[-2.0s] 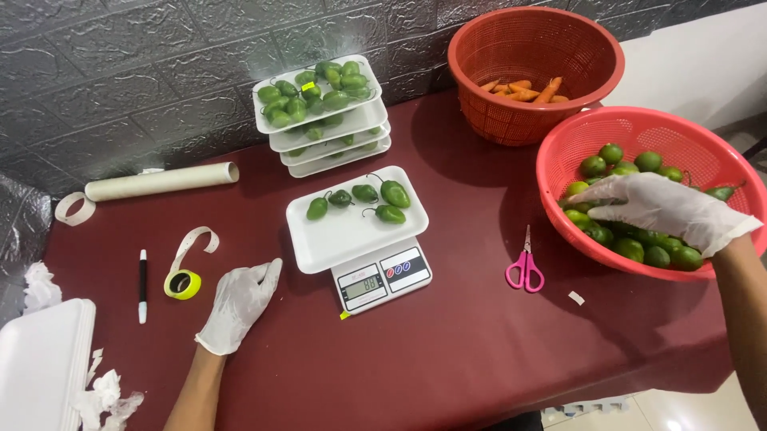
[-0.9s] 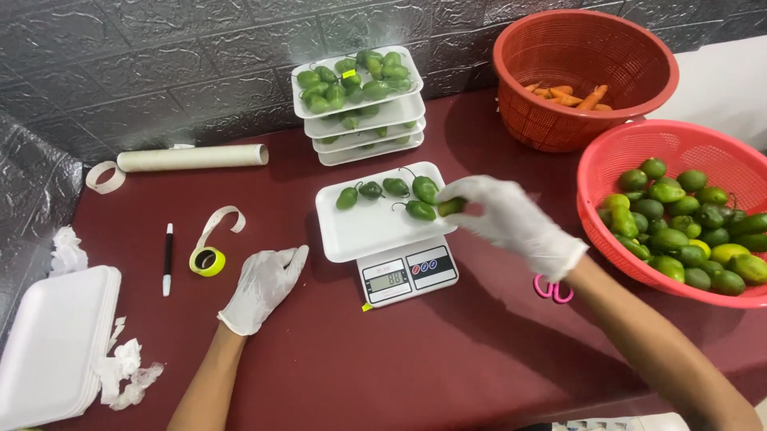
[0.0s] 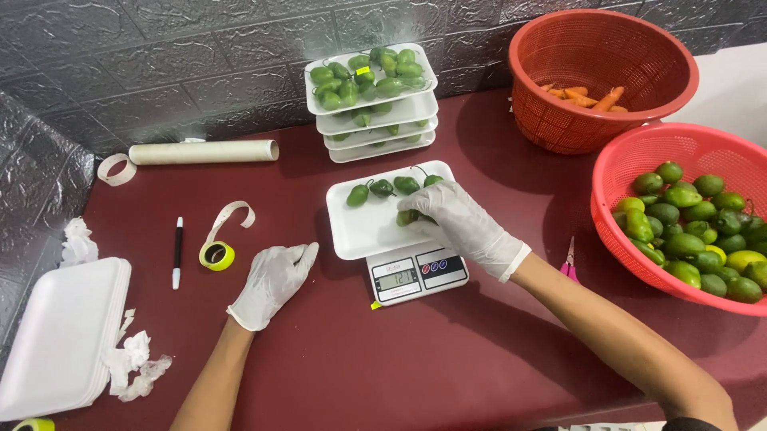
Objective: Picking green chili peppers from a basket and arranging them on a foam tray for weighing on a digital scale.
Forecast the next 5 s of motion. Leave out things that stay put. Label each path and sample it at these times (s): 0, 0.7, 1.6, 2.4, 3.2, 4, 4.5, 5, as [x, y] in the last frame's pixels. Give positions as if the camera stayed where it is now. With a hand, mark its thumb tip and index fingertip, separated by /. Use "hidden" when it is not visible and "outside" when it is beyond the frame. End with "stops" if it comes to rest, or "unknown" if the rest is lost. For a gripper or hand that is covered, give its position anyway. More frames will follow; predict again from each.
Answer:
plump green chili pepper: hidden hidden hidden [628, 201] [402, 200] stops
left hand: [317, 248]/[301, 275] [317, 247]/[303, 273] [310, 248]/[287, 270] [312, 248]/[286, 270] [317, 248]/[301, 276] [317, 247]/[301, 275] [310, 249]/[286, 268] [310, 248]/[287, 271]
right hand: [407, 231]/[400, 212] [410, 236]/[409, 207] [629, 210]/[619, 193] [625, 218]/[618, 184] [407, 210]/[393, 196] [454, 176]/[435, 171] [612, 174]/[592, 164] [646, 244]/[639, 222]

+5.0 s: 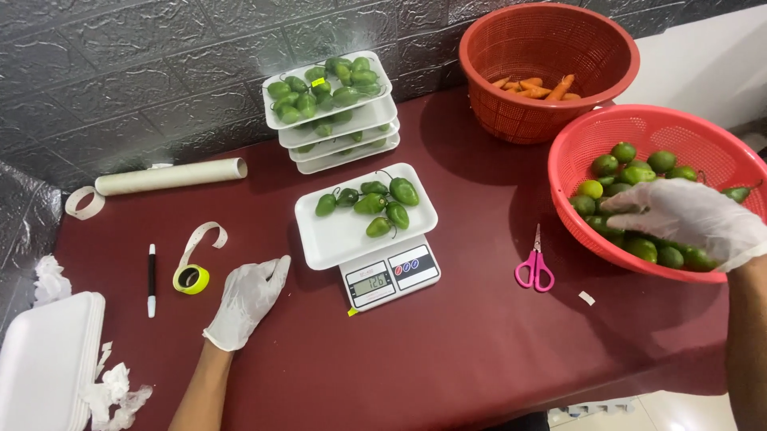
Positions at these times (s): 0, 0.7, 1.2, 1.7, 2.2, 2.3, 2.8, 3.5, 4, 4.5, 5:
tapered green chili pepper: hidden [526, 183] [417, 202] [417, 209] [412, 210] stops
left hand: [283, 260]/[261, 286] [285, 261]/[262, 285] [289, 259]/[278, 290] [289, 259]/[276, 290] [290, 259]/[279, 288] [291, 260]/[280, 286] [291, 260]/[280, 287] [290, 260]/[281, 288] [291, 261]/[279, 288] [282, 263]/[260, 287] [282, 262]/[260, 285]
right hand: [608, 223]/[602, 202] [526, 199]/[521, 184] [417, 213]/[421, 193] [419, 214]/[420, 196] [412, 213]/[413, 193] [408, 221]/[412, 193] [404, 223]/[413, 196] [413, 216]/[416, 195] [421, 204]/[421, 188] [613, 194]/[569, 180] [662, 240]/[639, 218]

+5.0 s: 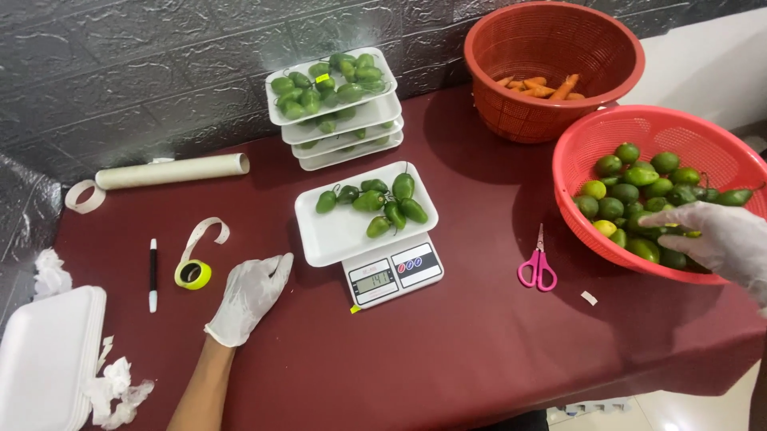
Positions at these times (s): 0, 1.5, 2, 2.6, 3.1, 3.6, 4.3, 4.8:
pointed green chili pepper: [733, 198] [733, 198] [733, 198] [733, 198] [716, 198] [710, 194] [492, 188] [350, 222]
left hand: [285, 259]/[264, 282] [292, 257]/[279, 285] [291, 257]/[278, 286] [287, 259]/[264, 281] [287, 257]/[264, 282] [286, 257]/[262, 281] [287, 257]/[269, 285] [288, 256]/[281, 290]
right hand: [665, 241]/[643, 219] [359, 232]/[352, 213] [378, 224]/[366, 203] [624, 166]/[605, 124] [727, 204]/[708, 180] [709, 182]/[709, 179] [487, 187]/[487, 173] [355, 234]/[350, 205]

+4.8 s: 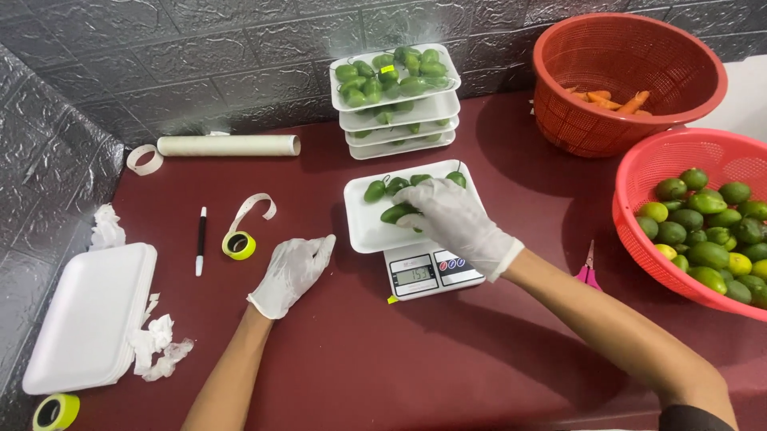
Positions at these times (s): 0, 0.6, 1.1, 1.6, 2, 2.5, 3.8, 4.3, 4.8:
pointed green chili pepper: [398, 213] [387, 232] stops
oval green chili pepper: hidden hidden hidden hidden hidden hidden [619, 153] [513, 159] [388, 198]
right hand: [400, 226]/[398, 197] [392, 244]/[386, 222] [401, 212]/[393, 204] [392, 222]/[381, 219] [430, 207]/[416, 194] [619, 187]/[604, 173] [620, 164]/[606, 142] [504, 170]/[493, 149] [392, 208]/[382, 194]

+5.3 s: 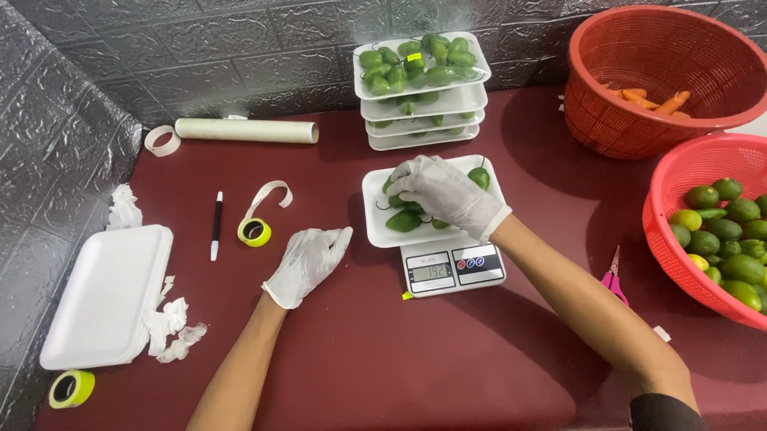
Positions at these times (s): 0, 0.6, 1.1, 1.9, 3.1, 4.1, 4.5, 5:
tiny green chili pepper: hidden hidden hidden hidden hidden [383, 192] [382, 202] [383, 212]
right hand: [399, 199]/[391, 195] [503, 200]/[489, 192] [697, 203]/[675, 181] [716, 266]/[699, 241] [560, 201]/[543, 166] [379, 207]/[377, 183] [381, 214]/[383, 201] [422, 159]/[422, 153]

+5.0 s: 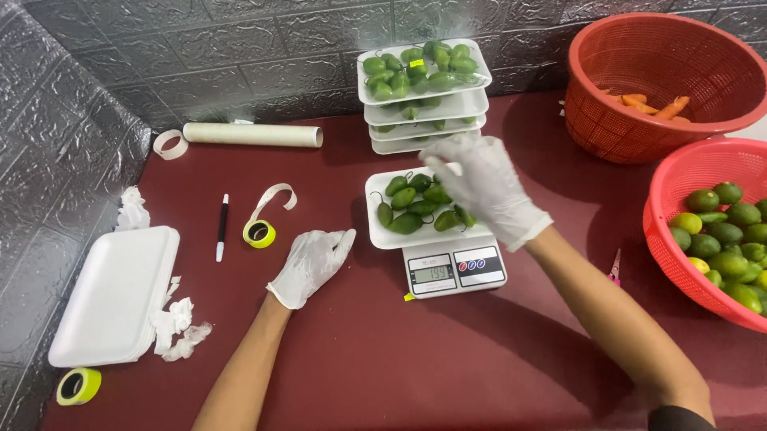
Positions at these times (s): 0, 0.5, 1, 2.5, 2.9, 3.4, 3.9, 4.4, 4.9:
right hand: [424, 163]/[424, 157] [490, 179]/[474, 159] [488, 180]/[474, 162] [582, 203]/[565, 179] [686, 203]/[658, 183] [753, 253]/[730, 234] [743, 323]/[738, 293] outside [765, 266]/outside

